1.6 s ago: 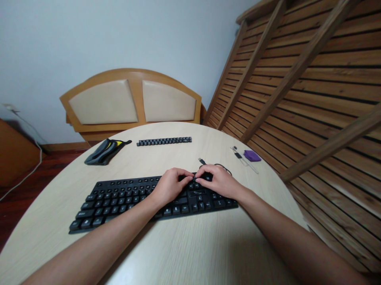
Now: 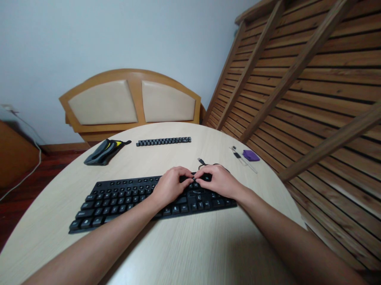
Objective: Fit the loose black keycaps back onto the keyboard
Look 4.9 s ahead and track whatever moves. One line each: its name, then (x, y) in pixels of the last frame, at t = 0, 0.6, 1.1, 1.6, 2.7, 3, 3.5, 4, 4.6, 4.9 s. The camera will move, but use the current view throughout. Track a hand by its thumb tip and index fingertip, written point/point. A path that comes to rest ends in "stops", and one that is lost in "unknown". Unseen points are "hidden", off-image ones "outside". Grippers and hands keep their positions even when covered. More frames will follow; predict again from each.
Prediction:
black keycap: (189, 141) (189, 141) (189, 141) (189, 141) (189, 169) (189, 173) stops
left hand: (192, 180)/(194, 179) (192, 180)/(195, 182) (188, 177)/(190, 174) (184, 176)/(185, 175) (186, 174)/(187, 166) (187, 178)/(189, 173) (186, 176)/(189, 175) (187, 180)/(190, 180) (189, 181)/(193, 176) (189, 179)/(191, 174)
right hand: (198, 180)/(195, 180) (199, 181)/(196, 183) (199, 174)/(196, 175) (197, 150)/(195, 145) (192, 170)/(189, 168) (191, 176)/(188, 173) (194, 172)/(190, 171) (195, 179)/(189, 178) (192, 174)/(191, 178) (194, 173)/(190, 174)

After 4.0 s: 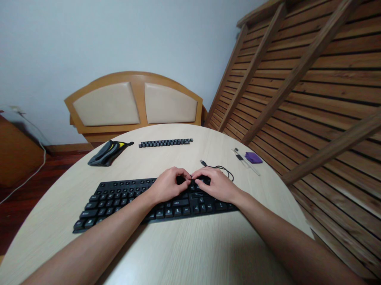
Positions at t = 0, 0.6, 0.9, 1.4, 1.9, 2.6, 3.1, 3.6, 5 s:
left hand: (189, 182)/(192, 181) (192, 183)/(195, 177) (191, 181)/(193, 176) (191, 181)/(193, 177) (191, 180)/(195, 174) (190, 180)/(194, 176) (191, 183)/(196, 179) (191, 184)/(196, 181) (190, 182)/(192, 184)

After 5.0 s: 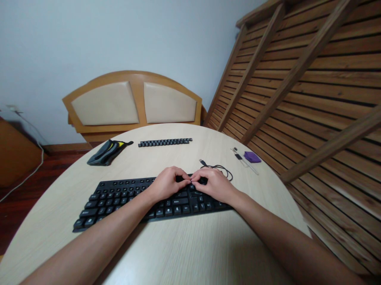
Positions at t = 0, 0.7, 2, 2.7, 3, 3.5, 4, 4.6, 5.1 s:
black keyboard: (162, 199) (162, 199) (181, 188) stops
left hand: (190, 181)/(191, 183) (187, 168)/(187, 174) (163, 179)/(164, 174) (164, 178)/(165, 174) (162, 177)/(165, 174) (157, 175)/(162, 174) (159, 176)/(163, 175) stops
right hand: (194, 183)/(193, 185) (195, 182)/(192, 183) (207, 172)/(203, 169) (209, 172)/(204, 169) (209, 172)/(204, 168) (209, 172)/(204, 168) (209, 171)/(204, 169) (198, 152)/(196, 152) (187, 146)/(189, 144)

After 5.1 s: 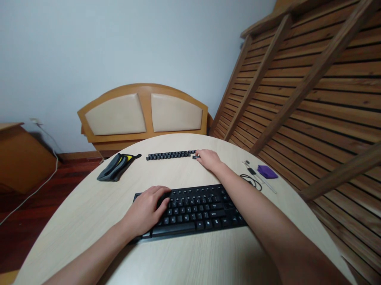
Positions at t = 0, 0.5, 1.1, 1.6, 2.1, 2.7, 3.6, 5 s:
black keycap: (194, 158) (203, 181) (207, 188) (209, 190) (210, 192) stops
left hand: (168, 198)/(171, 193) (166, 197)/(168, 192) (204, 188)/(207, 187) (205, 194)/(208, 192) (205, 194)/(208, 193) (206, 195)/(208, 194) (207, 197)/(208, 197) (195, 178)/(195, 175)
right hand: (195, 159)/(197, 156) (206, 181)/(201, 179) (211, 186)/(207, 187) (212, 191)/(210, 191) (213, 194)/(208, 193) (213, 194)/(209, 194) (215, 194)/(212, 196) (214, 194)/(212, 194)

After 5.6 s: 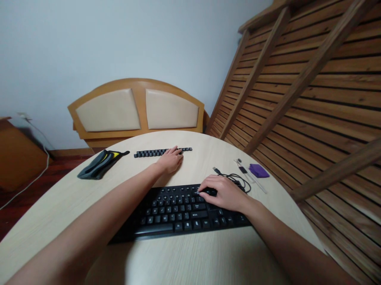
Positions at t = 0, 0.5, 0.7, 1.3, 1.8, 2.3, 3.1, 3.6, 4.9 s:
black keycap: (180, 153) (183, 169) (184, 179) (187, 191) (188, 194) (188, 194) (187, 194) (186, 194) hidden
left hand: (181, 161)/(183, 159) (178, 170)/(181, 172) (183, 181)/(186, 177) (187, 193)/(191, 190) (187, 195)/(192, 193) (188, 195)/(192, 193) (186, 196)/(189, 193) (187, 196)/(189, 196) (143, 159)/(142, 157)
right hand: (201, 193)/(199, 194) (201, 194)/(199, 194) (201, 193)/(199, 194) (199, 192)/(197, 193) (208, 173)/(202, 173) (206, 174)/(201, 174) (191, 197)/(188, 196) (192, 195)/(190, 199) (192, 195)/(188, 196)

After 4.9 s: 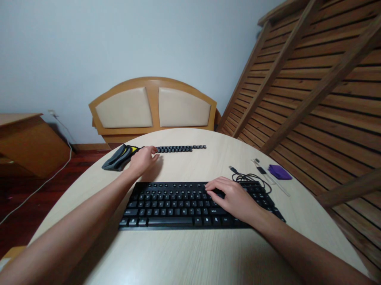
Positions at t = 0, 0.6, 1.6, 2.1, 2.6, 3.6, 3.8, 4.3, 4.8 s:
black keycap: hidden (150, 153) (131, 187) (131, 189) (132, 189) stops
left hand: (159, 155)/(158, 153) (150, 154)/(150, 154) (134, 189)/(135, 190) (134, 190)/(135, 191) (134, 191)/(133, 193) (136, 190)/(136, 192) stops
right hand: (210, 191)/(206, 192) (209, 191)/(206, 192) (206, 200)/(202, 190) stops

